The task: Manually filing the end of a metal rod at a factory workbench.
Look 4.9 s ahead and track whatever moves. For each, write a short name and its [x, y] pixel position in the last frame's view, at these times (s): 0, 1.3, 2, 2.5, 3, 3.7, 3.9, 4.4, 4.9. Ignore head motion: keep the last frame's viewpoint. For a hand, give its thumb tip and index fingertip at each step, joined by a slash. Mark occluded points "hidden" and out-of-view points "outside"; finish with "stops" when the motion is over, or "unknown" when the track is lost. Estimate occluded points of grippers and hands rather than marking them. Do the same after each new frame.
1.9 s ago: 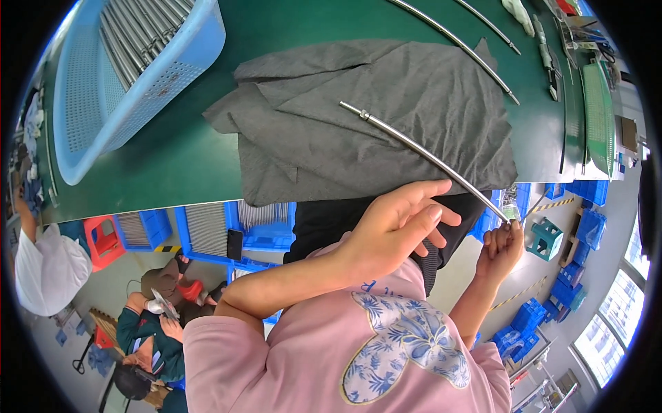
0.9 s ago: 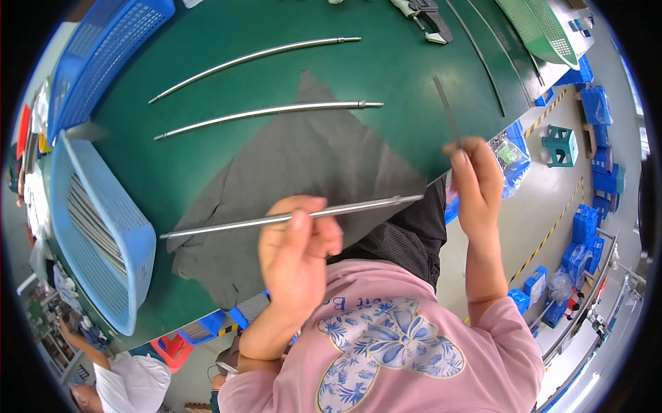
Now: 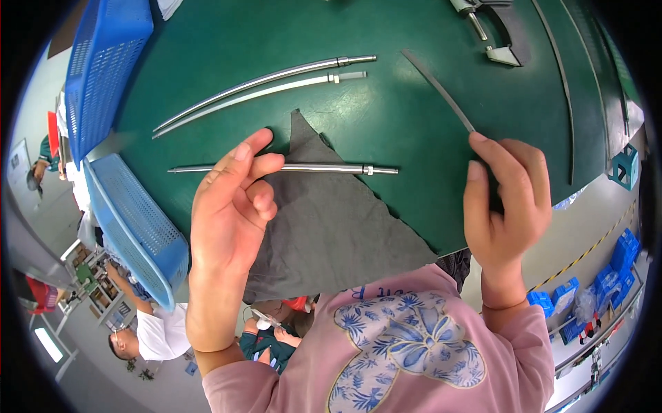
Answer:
steel rod with collar: [281, 167] [288, 298] [295, 314] [320, 261] [328, 195] [364, 175] [335, 197] [287, 240] [293, 240]
thin flat metal file: [442, 92] [408, 226] [408, 226] [408, 226] [408, 226] [426, 128] [430, 179] [427, 269] [411, 262]
left hand: [231, 147]/[262, 138] [347, 313]/[385, 294] [365, 333]/[381, 314] [361, 261]/[406, 243] [437, 221]/[433, 219] [464, 221]/[460, 215] [433, 204]/[433, 200] [395, 203]/[399, 202] [401, 211]/[400, 217]
right hand: [473, 163]/[477, 143] [450, 310]/[454, 331] [453, 313]/[454, 340] [448, 261]/[450, 274] [479, 193]/[481, 191] [522, 95]/[536, 96] [533, 195]/[526, 180] [433, 237]/[428, 231] [421, 236]/[422, 230]

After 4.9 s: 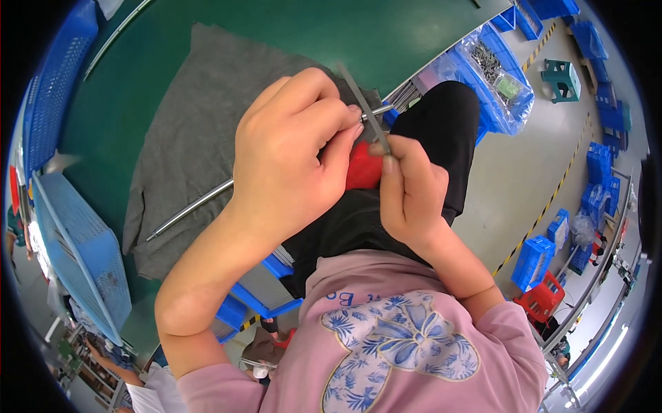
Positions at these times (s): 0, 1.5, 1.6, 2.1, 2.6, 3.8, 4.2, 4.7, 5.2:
steel rod with collar: [225, 186] [264, 171] [262, 172] [239, 173] [236, 176] [230, 181] [228, 180] [228, 183] [221, 188]
thin flat metal file: [365, 108] [365, 97] [364, 126] [372, 116] [377, 116] [376, 120] [364, 97] [382, 77] [395, 103]
left hand: [344, 123]/[343, 120] [373, 127]/[369, 128] [372, 126]/[364, 130] [352, 111]/[346, 112] [352, 114]/[349, 111] [347, 120]/[346, 120] [343, 121]/[341, 118] [343, 122]/[338, 120] [338, 127]/[335, 122]
right hand: [382, 158]/[378, 147] [395, 141]/[390, 121] [398, 158]/[394, 137] [384, 161]/[386, 140] [383, 158]/[387, 137] [373, 167]/[383, 144] [381, 152]/[374, 127] [389, 132]/[385, 110] [396, 152]/[386, 150]

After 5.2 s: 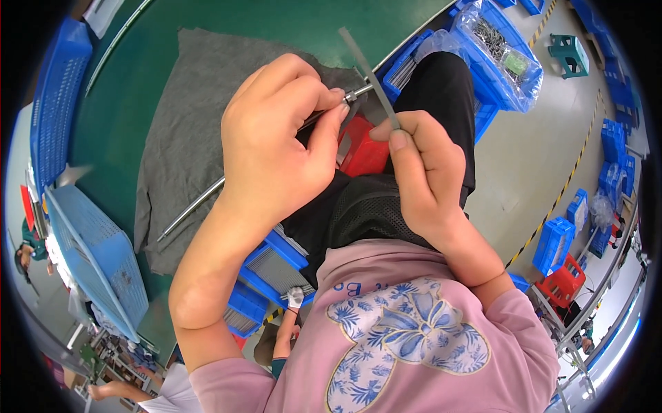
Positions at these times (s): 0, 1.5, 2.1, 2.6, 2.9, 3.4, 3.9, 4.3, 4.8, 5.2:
thin flat metal file: [371, 77] [370, 83] [351, 74] [349, 77] [353, 88] [360, 86] [346, 68] [357, 89] [349, 71] [357, 87]
left hand: [331, 113]/[326, 108] [333, 114]/[328, 108] [335, 107]/[333, 100] [335, 107]/[331, 104] [335, 111]/[331, 108] [335, 103]/[331, 99] [333, 98]/[327, 98] [332, 100]/[326, 100] [332, 99]/[325, 98] [336, 106]/[329, 103]
right hand: [394, 133]/[384, 132] [388, 137]/[379, 141] [366, 127]/[363, 126] [363, 132]/[360, 130] [366, 136]/[362, 134] [369, 138]/[364, 141] [367, 124]/[361, 140] [367, 125]/[358, 142] [365, 127]/[360, 143] [364, 131]/[360, 144]

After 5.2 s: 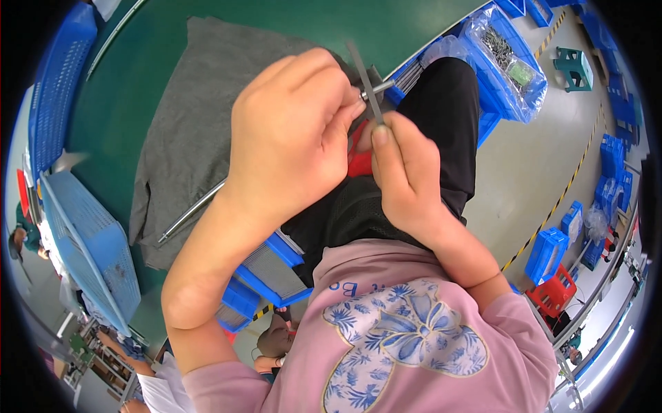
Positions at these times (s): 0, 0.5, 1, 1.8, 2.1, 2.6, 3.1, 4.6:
thin flat metal file: [367, 85] [405, 65] [423, 68] [414, 45] [424, 51] [392, 80] [361, 80] [363, 71]
right hand: [371, 130]/[366, 143] [384, 105]/[386, 98] [370, 105]/[378, 101] [368, 100]/[386, 89] [368, 86]/[390, 87] [406, 123]/[389, 138] [378, 128]/[365, 141] [363, 120]/[357, 127]

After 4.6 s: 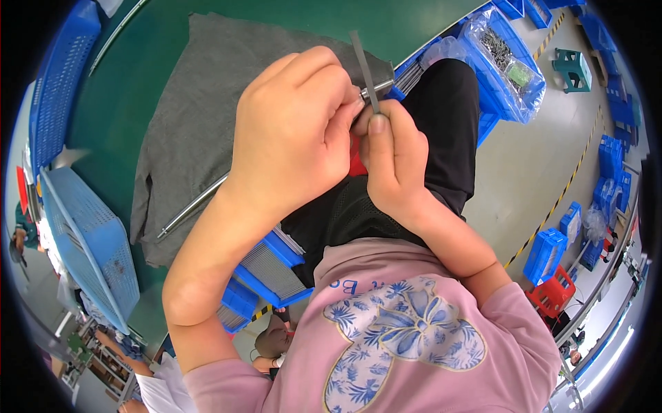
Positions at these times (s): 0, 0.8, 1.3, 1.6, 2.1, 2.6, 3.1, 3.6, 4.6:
thin flat metal file: [366, 73] [365, 85] [354, 61] [357, 80] [409, 107] [421, 77] [416, 62] [397, 71] [366, 88]
right hand: [365, 121]/[359, 127] [375, 131]/[367, 140] [374, 127]/[364, 141] [370, 128]/[358, 142] [407, 151]/[393, 160] [407, 124]/[397, 120] [360, 88]/[375, 90] [389, 96]/[406, 97] [389, 131]/[377, 128]

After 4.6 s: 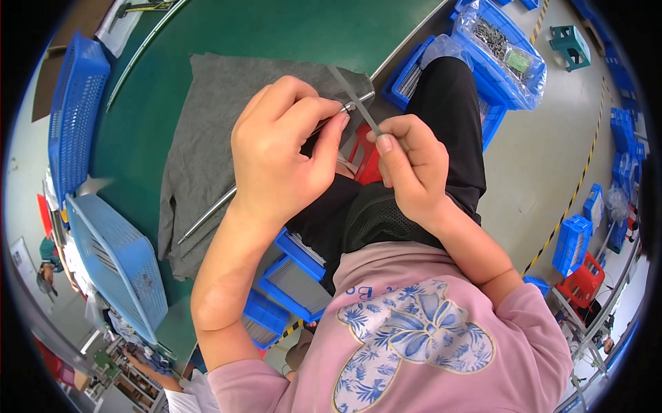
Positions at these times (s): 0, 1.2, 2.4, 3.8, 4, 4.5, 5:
thin flat metal file: [355, 99] [361, 100] [355, 85] [367, 100] [364, 101] [359, 99] [411, 84]
right hand: [383, 136]/[372, 135] [379, 136]/[381, 136] [376, 127]/[375, 129] [379, 134]/[378, 130] [379, 133]/[375, 132] [378, 137]/[368, 138] [413, 125]/[401, 110]

